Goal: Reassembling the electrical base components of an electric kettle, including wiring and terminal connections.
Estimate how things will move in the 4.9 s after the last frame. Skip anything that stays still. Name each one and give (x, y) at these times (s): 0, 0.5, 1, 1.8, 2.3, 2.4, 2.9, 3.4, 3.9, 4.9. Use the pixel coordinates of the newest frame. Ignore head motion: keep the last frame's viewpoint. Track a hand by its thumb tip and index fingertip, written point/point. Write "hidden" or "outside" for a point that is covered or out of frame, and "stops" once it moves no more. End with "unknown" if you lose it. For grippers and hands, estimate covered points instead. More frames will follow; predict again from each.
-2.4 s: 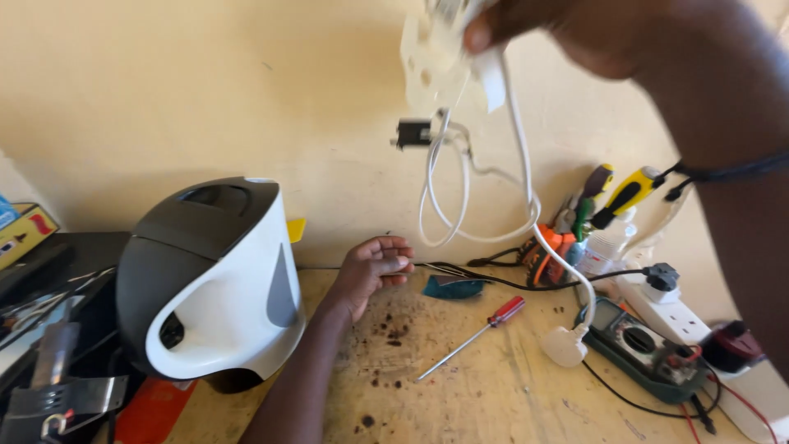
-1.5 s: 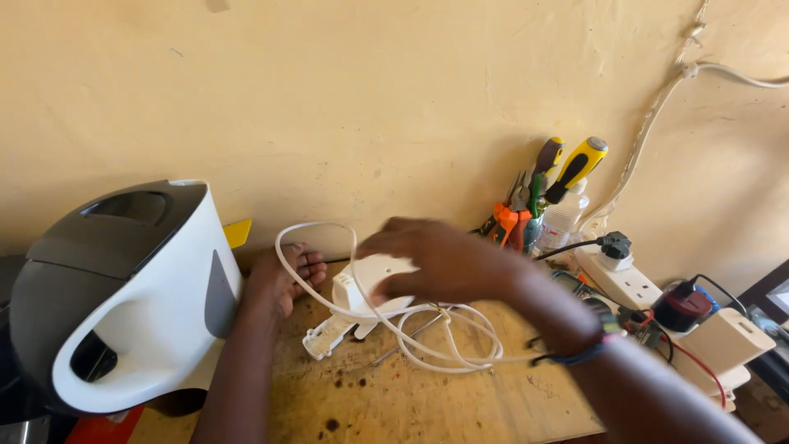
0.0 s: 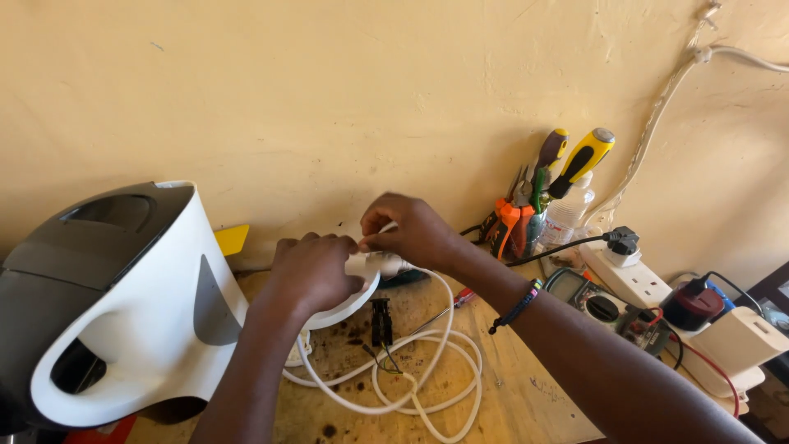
round white kettle base: (343, 294) (320, 294) (320, 294) (320, 294) (320, 294) (320, 294) (320, 294) (320, 294) (314, 299) (412, 286)
small white plastic terminal cover: (296, 349) (296, 349) (296, 349) (296, 349) (296, 349) (296, 349) (296, 349) (282, 343) (274, 340) (363, 316)
green-backed sandpaper piece: (404, 277) (404, 277) (404, 277) (420, 268) (422, 270) (422, 269) (414, 260) (394, 221) (329, 192) (315, 295)
metal tweezers: hidden hidden (413, 259) (533, 200) (546, 194) (542, 194) hidden hidden hidden hidden
left hand: (365, 283)/(353, 252) (392, 284)/(402, 282) (378, 271)/(393, 271) (402, 265)/(401, 263) (402, 266)/(403, 263) (402, 266)/(403, 263) (398, 254)/(401, 250) (379, 227)/(384, 217) (312, 199)/(308, 191) (282, 216)/(285, 227)
right hand: (367, 244)/(367, 234) (420, 269)/(425, 263) (424, 266)/(424, 255) (536, 185)/(541, 185) (553, 159)/(556, 170) (548, 160)/(551, 171) (513, 203)/(525, 199) (406, 211)/(393, 198) (288, 364)/(278, 292) (324, 262)/(313, 254)

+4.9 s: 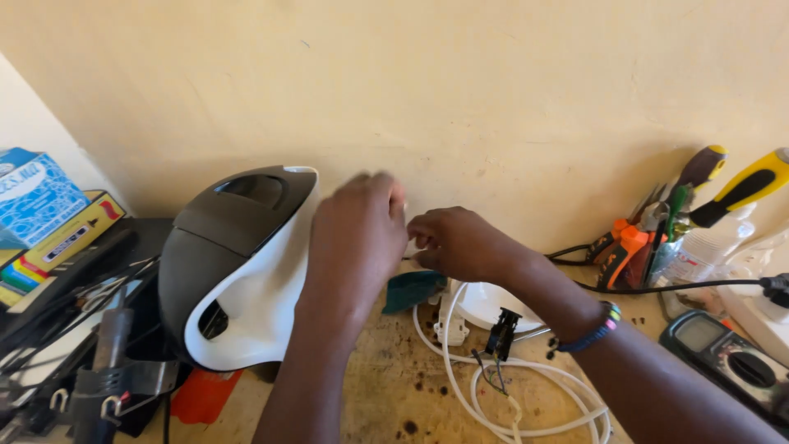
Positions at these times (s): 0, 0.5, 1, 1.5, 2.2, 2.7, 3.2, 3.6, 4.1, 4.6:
white and black electric kettle: (240, 269) (266, 284) (289, 283) (309, 283) (320, 219) (17, 97) (54, 139) (81, 140) (91, 144) (91, 144)
yellow phone stand with black base: (328, 235) (328, 235) (328, 235) (328, 235) (328, 235) (328, 235) (328, 235) (328, 235) (328, 235) (337, 250)
left hand: (395, 207)/(395, 218) (306, 256)/(288, 168) (341, 238)/(306, 181) (375, 228)/(304, 187) (228, 240)/(275, 252) (381, 255)/(369, 289) (388, 267)/(370, 292) (387, 261)/(377, 287) (408, 272)/(395, 295) (343, 259)/(332, 228)
right hand: (421, 257)/(410, 247) (370, 276)/(359, 243) (323, 268)/(329, 132) (335, 276)/(356, 275) (399, 230)/(380, 237) (126, 99)/(162, 105) (144, 125)/(154, 109) (174, 165)/(190, 141) (296, 201)/(294, 198) (411, 273)/(407, 274)

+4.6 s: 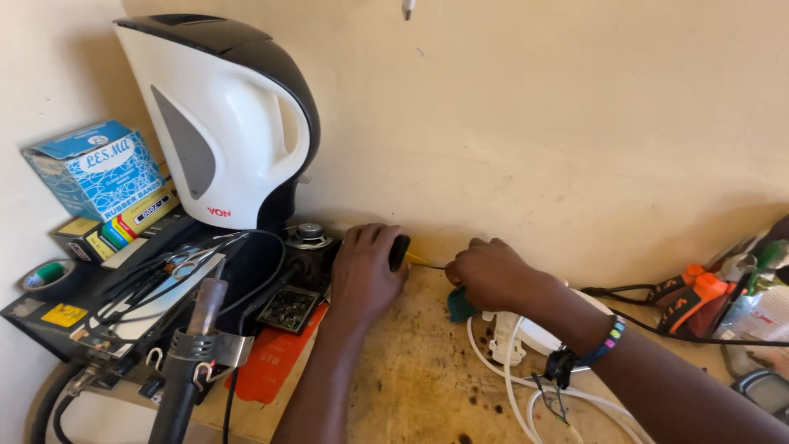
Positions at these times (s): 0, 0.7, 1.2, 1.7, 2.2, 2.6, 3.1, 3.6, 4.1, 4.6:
white power cord with plug and black connector: (542, 382) (542, 382) (542, 382) (542, 382) (542, 382) (542, 382) (542, 382) (542, 382) (549, 384) (522, 372)
green-backed sandpaper piece: (461, 305) (421, 257) (147, 216) (301, 192) (406, 247) (375, 308) (383, 273) (380, 274) stops
yellow phone stand with black base: (398, 253) (423, 226) (141, 182) (168, 233) (168, 233) (168, 233) (168, 233) (168, 233) hidden hidden
small metal transformer: (351, 251) (351, 251) (351, 251) (351, 251) (372, 266) (364, 257) (374, 255) (381, 253) (390, 251) (390, 251)
left hand: (406, 263)/(400, 231) (384, 215)/(418, 231) (395, 233)/(411, 239) (390, 223)/(405, 233) (368, 234)/(364, 225) (350, 248)/(362, 243) (364, 246)/(376, 242) (414, 260)/(422, 253) (479, 285)/(485, 252) (458, 279)/(443, 227)
right hand: (469, 286)/(462, 286) (447, 252)/(417, 221) (195, 203)/(133, 197) (337, 188)/(299, 151) (423, 250)/(417, 248) (384, 349)/(371, 335) (355, 322)/(350, 282) (571, 309)/(553, 283) (570, 289)/(565, 290) (540, 336)/(531, 314)

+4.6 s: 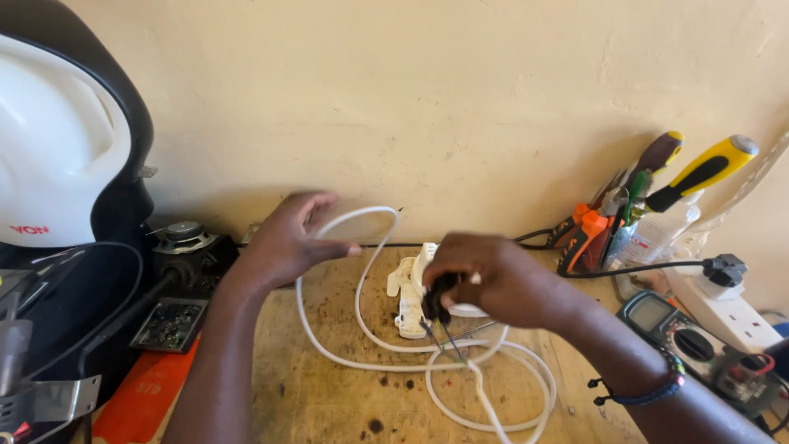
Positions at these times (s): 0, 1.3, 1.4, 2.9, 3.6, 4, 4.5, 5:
white power cord with plug and black connector: (413, 345) (398, 324) (380, 317) (299, 344) (305, 332) (318, 323) (316, 323) (306, 318)
small white plastic terminal cover: (409, 298) (409, 298) (409, 298) (398, 276) (413, 286) stops
left hand: (352, 257)/(333, 202) (372, 235)/(367, 200) (361, 222)/(357, 190) (372, 274)/(385, 267) (389, 264)/(395, 245) (380, 250)/(394, 224) (396, 250)/(399, 216) (378, 241)/(398, 224)
right hand: (436, 302)/(424, 281) (471, 284)/(457, 263) (421, 310)/(411, 282) (396, 317)/(406, 302) (399, 257)/(384, 231) (415, 254)/(419, 228) (418, 255)/(423, 232) (410, 264)/(416, 241)

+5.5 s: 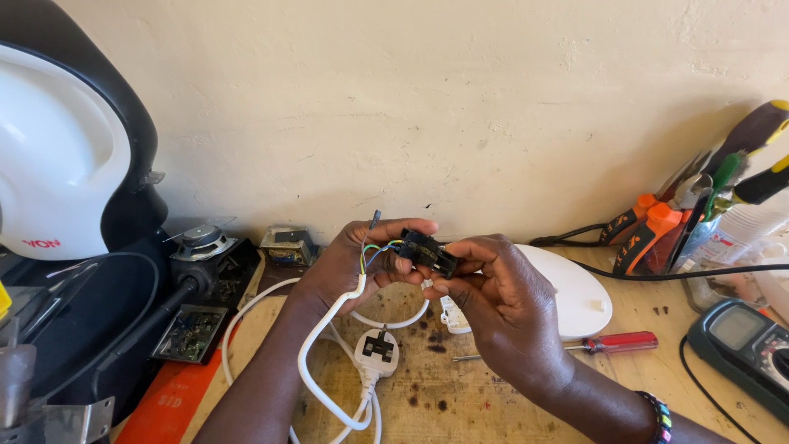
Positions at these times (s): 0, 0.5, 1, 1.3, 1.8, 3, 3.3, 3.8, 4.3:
white power cord with plug and black connector: (327, 335) (324, 329) (344, 351) (341, 357) (348, 327) (341, 355) (339, 362) (345, 362) (345, 366)
metal tweezers: hidden hidden hidden hidden hidden (458, 279) (503, 238) (477, 308) (473, 321)
red-handled screwdriver: (573, 348) (573, 348) (552, 359) (523, 362) (528, 357) stops
left hand: (408, 257)/(430, 229) (396, 242)/(409, 211) (415, 253)/(424, 230) (415, 271)/(428, 250) (411, 264)/(424, 250) (423, 285)/(431, 262) (424, 292)/(431, 272) (415, 288)/(432, 283) (411, 288)/(428, 283)
right hand: (443, 281)/(451, 255) (435, 275)/(436, 218) (577, 349)/(573, 342) (534, 353)/(536, 350) (607, 248)/(607, 249) (481, 236)/(482, 229) (467, 264)/(464, 257) (441, 305)/(434, 305) (429, 313)/(431, 312)

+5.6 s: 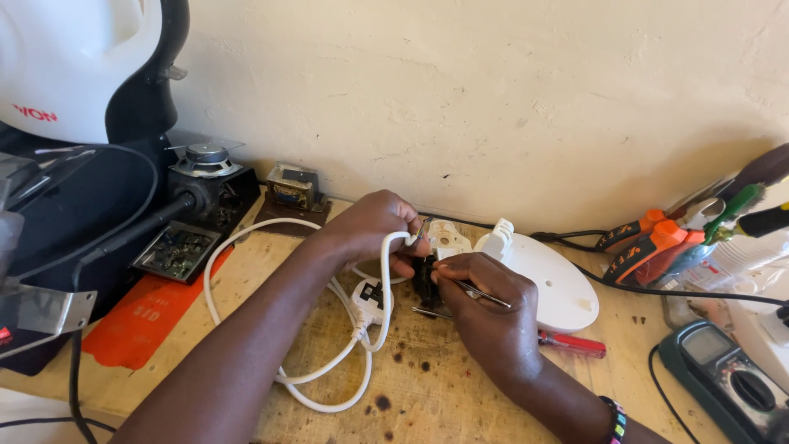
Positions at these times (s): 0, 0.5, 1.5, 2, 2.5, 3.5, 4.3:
metal tweezers: (475, 291) (475, 294) (474, 292) (475, 292) (477, 294) (479, 289) (532, 254)
left hand: (432, 250)/(417, 251) (393, 171)/(400, 180) (419, 213)/(430, 247) (436, 225)/(460, 249) (419, 234)/(416, 245) (437, 248)/(422, 257) (418, 209)/(423, 218)
right hand: (438, 276)/(437, 277) (438, 277)/(436, 278) (440, 275)/(438, 280) (444, 276)/(438, 279) (444, 276)/(442, 284) (441, 275)/(441, 280) (499, 234)/(484, 222)

